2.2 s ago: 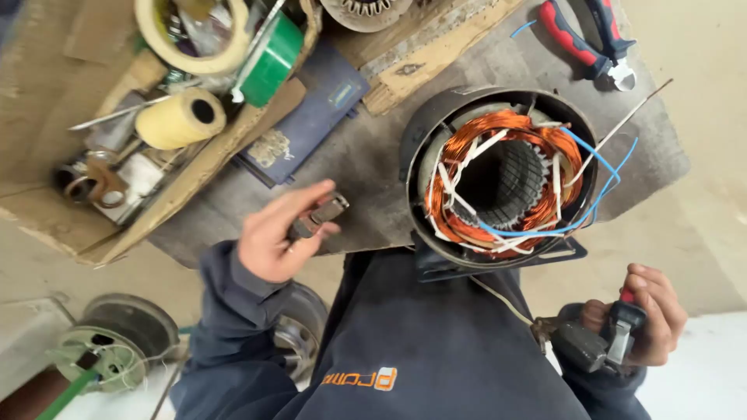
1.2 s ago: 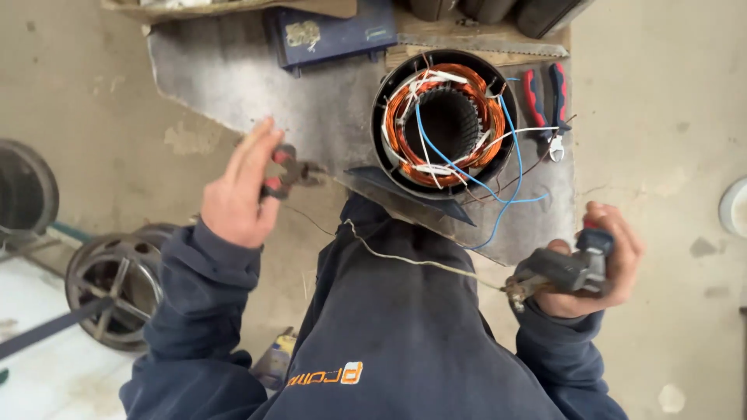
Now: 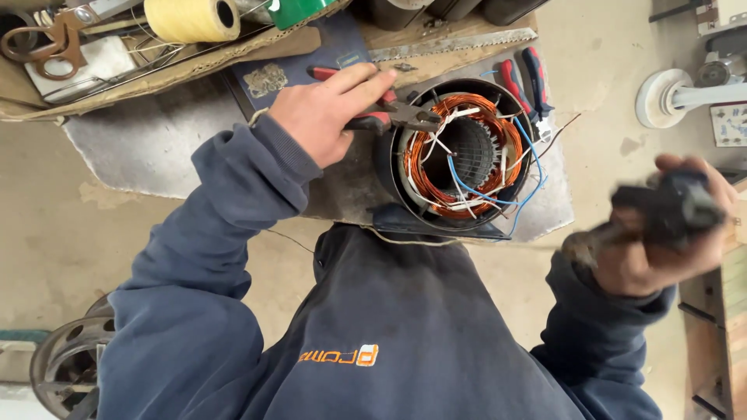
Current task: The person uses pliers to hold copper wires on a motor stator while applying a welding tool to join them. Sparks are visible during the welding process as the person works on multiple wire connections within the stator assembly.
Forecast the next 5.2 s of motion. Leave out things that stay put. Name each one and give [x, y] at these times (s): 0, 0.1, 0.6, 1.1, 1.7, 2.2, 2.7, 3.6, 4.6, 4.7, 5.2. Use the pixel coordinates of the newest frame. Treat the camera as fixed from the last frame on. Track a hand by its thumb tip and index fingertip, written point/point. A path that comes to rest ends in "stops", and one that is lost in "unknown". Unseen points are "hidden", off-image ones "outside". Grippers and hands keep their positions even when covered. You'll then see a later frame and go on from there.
shiny red-and-blue combination pliers: [682, 198] [660, 182] [622, 146] [583, 126] [544, 120] [545, 120] [555, 122] [547, 119] stops
carbon welding electrode with cable: [642, 210] [628, 166] [570, 122] [517, 117] [476, 126] [478, 123] [486, 122] [478, 121] stops
left hand: [343, 126]/[390, 72] [345, 126]/[395, 70] [352, 111]/[397, 78] [363, 120]/[376, 98] [389, 113]/[362, 84] [392, 119]/[368, 92] [391, 120]/[369, 87] [391, 117]/[370, 81] [384, 115]/[369, 91] [390, 120]/[370, 84] [389, 121]/[374, 86]
right hand: [629, 205]/[694, 166] [618, 171]/[669, 140] [602, 149]/[630, 110] [579, 134]/[592, 91] [537, 132]/[553, 90] [541, 132]/[551, 80] [554, 136]/[564, 89] [535, 133]/[553, 87] [543, 129]/[557, 90] [558, 125]/[552, 79] [532, 135]/[549, 88]

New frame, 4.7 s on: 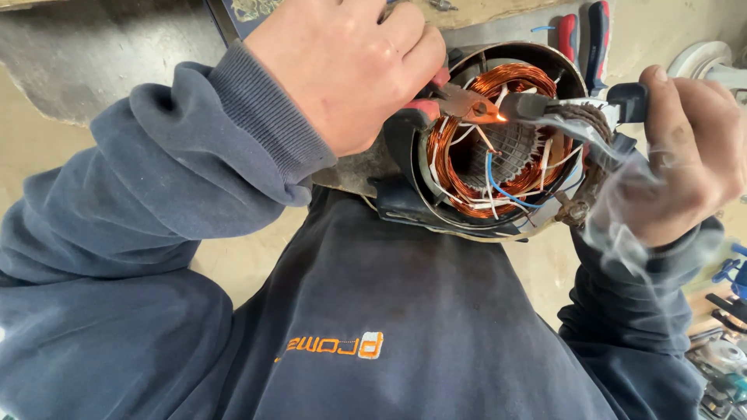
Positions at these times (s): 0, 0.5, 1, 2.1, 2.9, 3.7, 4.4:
right hand: [633, 132]/[654, 74] [600, 141]/[651, 89] [601, 140]/[650, 89] [596, 140]/[649, 90] [600, 138]/[649, 89] [595, 139]/[642, 86] [591, 140]/[636, 88]

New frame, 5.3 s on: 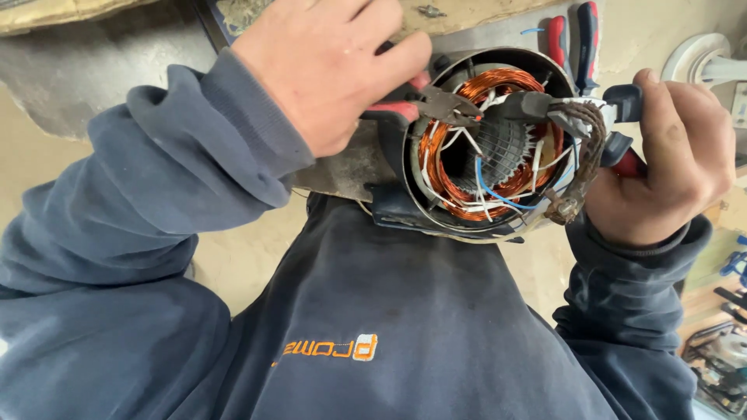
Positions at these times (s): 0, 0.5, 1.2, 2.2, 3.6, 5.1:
worn red-and-black combination pliers: [423, 102] [389, 93] [370, 98] [420, 81] [427, 90] [410, 90]
shiny red-and-blue combination pliers: [619, 126] [649, 162] [635, 205] [629, 213] [602, 214] [545, 211]
carbon welding electrode with cable: [535, 107] [635, 136] [655, 205] [633, 203] [627, 201] [532, 185]
left hand: [395, 95]/[397, 66] [343, 113]/[399, 44] [337, 135]/[390, 53] [365, 97]/[461, 15] [372, 114]/[456, 31] [363, 120]/[445, 44]
right hand: [613, 141]/[647, 91] [641, 163]/[702, 125] [641, 192]/[680, 173] [611, 199]/[668, 180] [586, 200]/[613, 187] [534, 222]/[573, 187]

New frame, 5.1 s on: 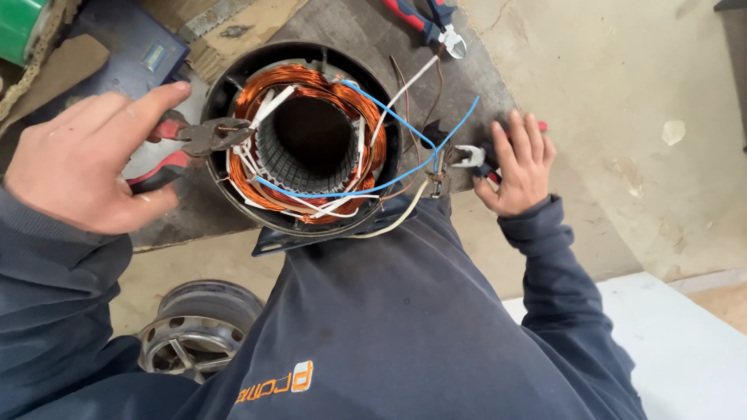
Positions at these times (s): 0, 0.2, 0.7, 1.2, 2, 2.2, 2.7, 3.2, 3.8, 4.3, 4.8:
worn red-and-black combination pliers: [187, 140] [191, 141] [195, 146] [197, 148] [198, 149] [205, 148] [196, 152] [191, 155] stops
carbon welding electrode with cable: [437, 146] [443, 176] stops
red-and-blue diagonal cutters: [433, 21] [433, 21] [423, 10] outside outside outside [323, 69] [298, 77] [299, 76] [287, 78] [286, 75]
left hand: [165, 184]/[181, 89] [168, 179]/[181, 91] [172, 187]/[176, 95] [165, 197]/[148, 100] [161, 194]/[150, 104] [158, 186]/[152, 104] [155, 183]/[145, 102] stops
right hand: [477, 177]/[497, 125] [489, 176]/[484, 120] [429, 23]/outside [399, 9]/outside [486, 36]/outside [554, 48]/outside [328, 50]/[266, 36] [303, 46]/[224, 23] [290, 35]/[239, 20] [279, 38]/[226, 27] [279, 34]/[222, 22]

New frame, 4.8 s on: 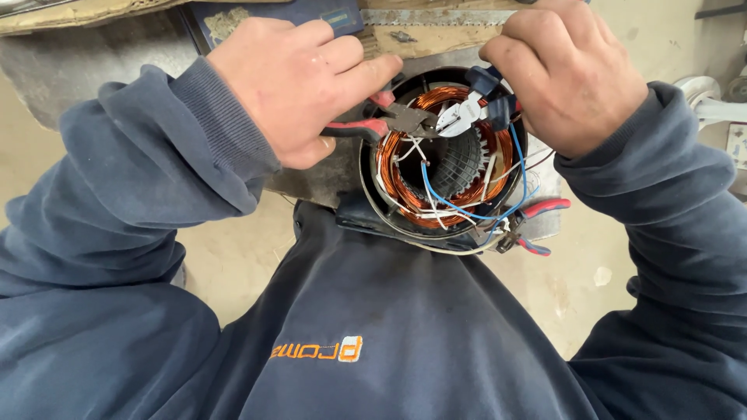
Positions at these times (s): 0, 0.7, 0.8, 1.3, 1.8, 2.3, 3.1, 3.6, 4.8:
worn red-and-black combination pliers: [388, 117] [386, 117] [386, 117] [387, 117] [391, 114] [372, 113] [349, 108] [330, 112] [351, 112]
shiny red-and-blue combination pliers: [521, 226] [521, 226] [521, 226] [521, 226] [521, 226] [521, 226] [525, 236] [515, 281] [507, 236]
carbon welding electrode with cable: [496, 233] [496, 233] [496, 233] [496, 233] [496, 233] [496, 233] [496, 233] [496, 233] [510, 211]
red-and-blue diagonal cutters: [491, 99] [486, 103] [485, 103] [493, 106] [608, 124] [558, 131] [563, 151] stops
left hand: [335, 118]/[388, 62] [334, 121]/[389, 64] [332, 119]/[389, 64] [327, 124]/[389, 62] [333, 127]/[399, 58] [336, 125]/[404, 60] [316, 120]/[366, 70] [300, 129]/[357, 66] [321, 118]/[378, 65]
right hand: [513, 71]/[490, 42] [507, 74]/[493, 51] [508, 74]/[494, 50] [517, 86]/[507, 65] [597, 143]/[618, 134] [567, 170]/[586, 147] [523, 257]/[548, 222] [495, 299]/[499, 275] [493, 257]/[533, 233]

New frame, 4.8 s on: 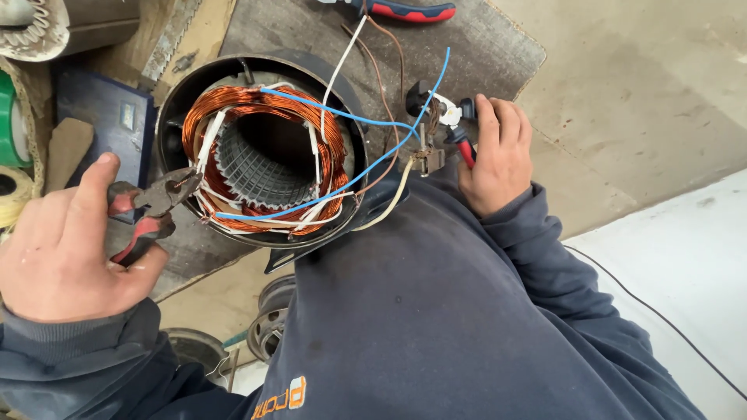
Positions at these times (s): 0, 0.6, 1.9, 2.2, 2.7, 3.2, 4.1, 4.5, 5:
worn red-and-black combination pliers: [148, 207] [146, 210] [143, 207] [125, 218] [152, 195] [188, 158] [179, 170] [187, 163] [187, 163]
shiny red-and-blue combination pliers: [461, 121] [468, 136] [267, 105] [255, 104] [241, 115] [261, 98] [261, 101] [265, 94] [261, 101]
carbon welding electrode with cable: [421, 107] [427, 120] [176, 158] [163, 155] [156, 161] [178, 141] [181, 142] [184, 134] [182, 140]
left hand: [141, 230]/[106, 165] [141, 239]/[104, 171] [134, 233]/[76, 183] [118, 230]/[75, 215] [155, 206]/[113, 192] [197, 193]/[149, 156] [178, 170]/[133, 168] [186, 170]/[139, 161] [192, 169]/[143, 162]
right hand: [467, 154]/[479, 99] [475, 159]/[480, 113] [310, 95]/[237, 80] [309, 102]/[229, 87] [294, 110]/[219, 105] [331, 106]/[237, 89] [340, 113]/[234, 89] [340, 105]/[238, 84] [329, 101]/[232, 90]

